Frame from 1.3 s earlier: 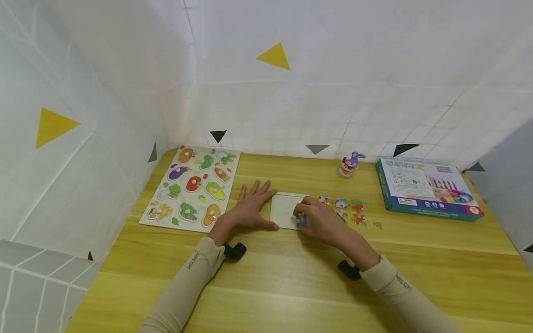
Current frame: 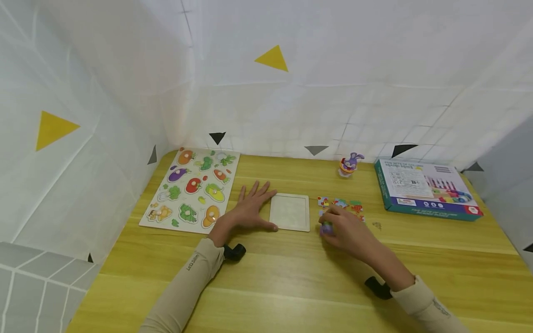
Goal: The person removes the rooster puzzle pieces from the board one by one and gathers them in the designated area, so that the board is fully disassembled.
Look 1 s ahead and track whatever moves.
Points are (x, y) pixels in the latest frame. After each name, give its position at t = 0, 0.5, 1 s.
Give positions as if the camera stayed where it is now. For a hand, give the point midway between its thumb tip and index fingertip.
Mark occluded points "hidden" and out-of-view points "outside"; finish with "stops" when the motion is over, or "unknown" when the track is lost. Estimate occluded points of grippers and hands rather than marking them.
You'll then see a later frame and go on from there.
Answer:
small blue-green jigsaw piece: (326, 227) (345, 230) (356, 233)
right hand: (326, 230) (345, 232) (357, 236)

